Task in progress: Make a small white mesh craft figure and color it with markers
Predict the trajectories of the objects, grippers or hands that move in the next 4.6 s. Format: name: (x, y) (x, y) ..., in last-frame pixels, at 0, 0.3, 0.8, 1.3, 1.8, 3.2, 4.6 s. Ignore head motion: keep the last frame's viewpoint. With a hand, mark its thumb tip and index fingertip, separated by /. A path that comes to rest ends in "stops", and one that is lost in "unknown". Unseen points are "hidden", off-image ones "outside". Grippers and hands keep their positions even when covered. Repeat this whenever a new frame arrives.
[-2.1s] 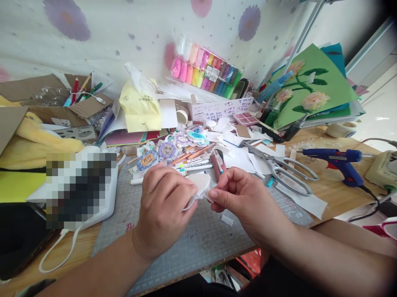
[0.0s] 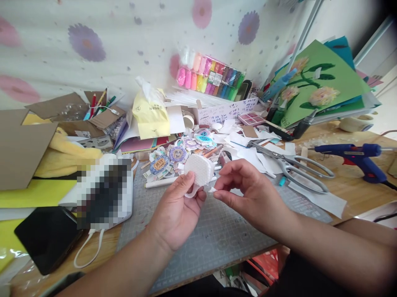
white mesh craft figure: (198, 171) (199, 172) (204, 173) (190, 164) (189, 164) (202, 176) (206, 184)
small white mesh strip: (211, 189) (211, 187) (212, 189) (195, 207) (194, 209) (216, 180) (223, 194)
small white mesh strip: (193, 224) (193, 224) (193, 224) (193, 224) (193, 224) (193, 224) (222, 176)
left hand: (193, 172)/(192, 172) (195, 173)/(193, 174) (198, 175)/(195, 179) (185, 167)/(183, 170) (185, 164)/(179, 168) (197, 171)/(195, 170) (203, 174)/(203, 174)
right hand: (215, 195)/(224, 178) (213, 191)/(225, 174) (214, 189)/(228, 174) (238, 202)/(231, 212) (197, 208)/(194, 209) (231, 187)/(217, 188) (226, 176)/(228, 178)

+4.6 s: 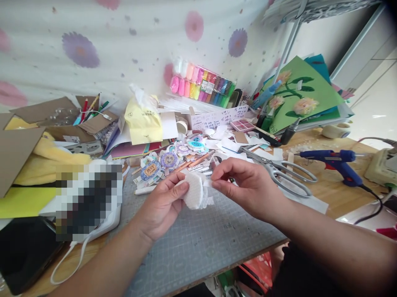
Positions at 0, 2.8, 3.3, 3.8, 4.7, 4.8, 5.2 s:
white mesh craft figure: (195, 191) hidden (191, 182) (184, 176) (188, 180) stops
thin blue paintbrush: (231, 151) (231, 151) (241, 144) (288, 159) (268, 210) (265, 212) (255, 225)
right hand: (213, 182)/(214, 184) (254, 152)/(252, 147) (239, 152)/(239, 149) (274, 145)/(263, 149) (225, 203)/(212, 200) (221, 201)/(209, 201) (219, 205)/(205, 203)

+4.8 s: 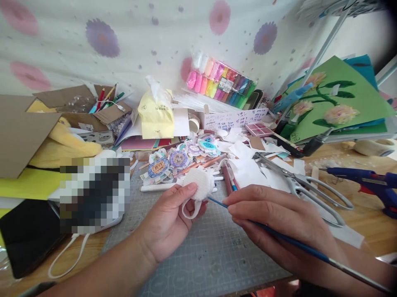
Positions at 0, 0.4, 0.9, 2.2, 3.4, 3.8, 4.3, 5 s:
white mesh craft figure: (198, 184) (200, 185) (200, 187) (208, 201) (217, 231) (209, 228) (206, 226) (215, 213)
thin blue paintbrush: (299, 244) (280, 254) (288, 246) (319, 190) (271, 187) (282, 172) (251, 185) (313, 168)
left hand: (198, 186)/(198, 181) (202, 187)/(203, 182) (203, 186)/(202, 181) (211, 203)/(210, 200) (224, 219)/(228, 227) (218, 211)/(217, 220) (215, 211)/(212, 219) (216, 209)/(215, 196)
right hand: (241, 219)/(227, 217) (238, 224)/(220, 218) (238, 220)/(225, 217) (281, 194)/(251, 195) (244, 199)/(241, 217) (264, 176)/(260, 202) (233, 195)/(230, 210) (287, 169)/(275, 180)

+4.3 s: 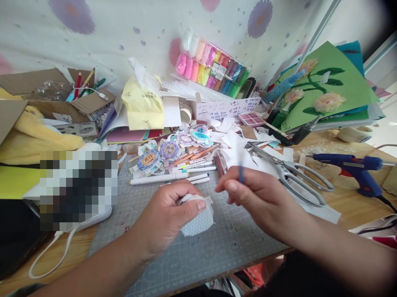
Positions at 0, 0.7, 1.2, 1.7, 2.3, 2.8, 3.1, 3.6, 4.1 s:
white mesh craft figure: (197, 215) (205, 202) (204, 204) (195, 194) (197, 194) (202, 204) (214, 197) (198, 216) (226, 226)
thin blue paintbrush: (241, 172) (300, 152) (309, 190) (325, 180) (326, 151) (240, 166) (245, 166) (273, 161) (292, 187)
left hand: (206, 200)/(203, 208) (206, 198)/(206, 186) (211, 201)/(203, 196) (199, 186)/(199, 176) (200, 187)/(199, 178) (209, 198)/(208, 187) (207, 196)/(204, 189) (203, 195)/(193, 197) (232, 205)/(231, 198)
right hand: (224, 183)/(221, 199) (277, 154)/(265, 165) (251, 197)/(243, 197) (258, 186)/(252, 193) (286, 158)/(281, 175) (217, 192)/(222, 193) (220, 191)/(232, 191) (266, 174)/(258, 186) (276, 234)/(255, 213)

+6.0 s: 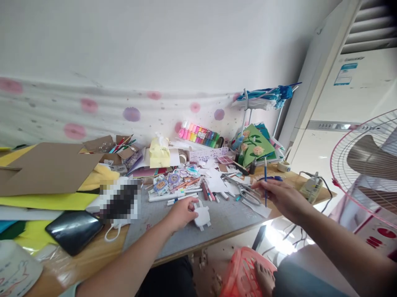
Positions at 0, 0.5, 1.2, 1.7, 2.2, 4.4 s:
white mesh craft figure: (202, 216) (202, 208) stops
thin blue paintbrush: (266, 181) (223, 180) (221, 190) (215, 182) (222, 187) (233, 162)
left hand: (201, 208)/(201, 203) (212, 196)/(213, 201) (199, 202)/(204, 200) (202, 198)/(206, 198) (206, 202)/(208, 202) (201, 204)/(206, 200)
right hand: (260, 181)/(255, 189) (216, 182)/(218, 189) (214, 199)/(210, 198) (209, 183)/(209, 188) (213, 191)/(211, 193) (237, 163)/(237, 159)

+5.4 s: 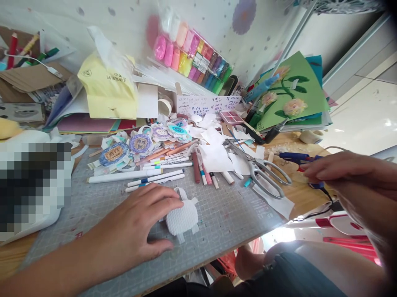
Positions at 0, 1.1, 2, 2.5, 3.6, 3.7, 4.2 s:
orange marker: (180, 149) (180, 149) (180, 149) (180, 149) (190, 147) (193, 141) (196, 199)
white paper scrap: (215, 158) (208, 129) (184, 119) stops
left hand: (168, 237)/(185, 208) (176, 227)/(187, 207) (167, 211)/(179, 196) (171, 221)/(179, 217) (172, 221)/(176, 221) (168, 215)/(171, 217) (179, 216)/(169, 223)

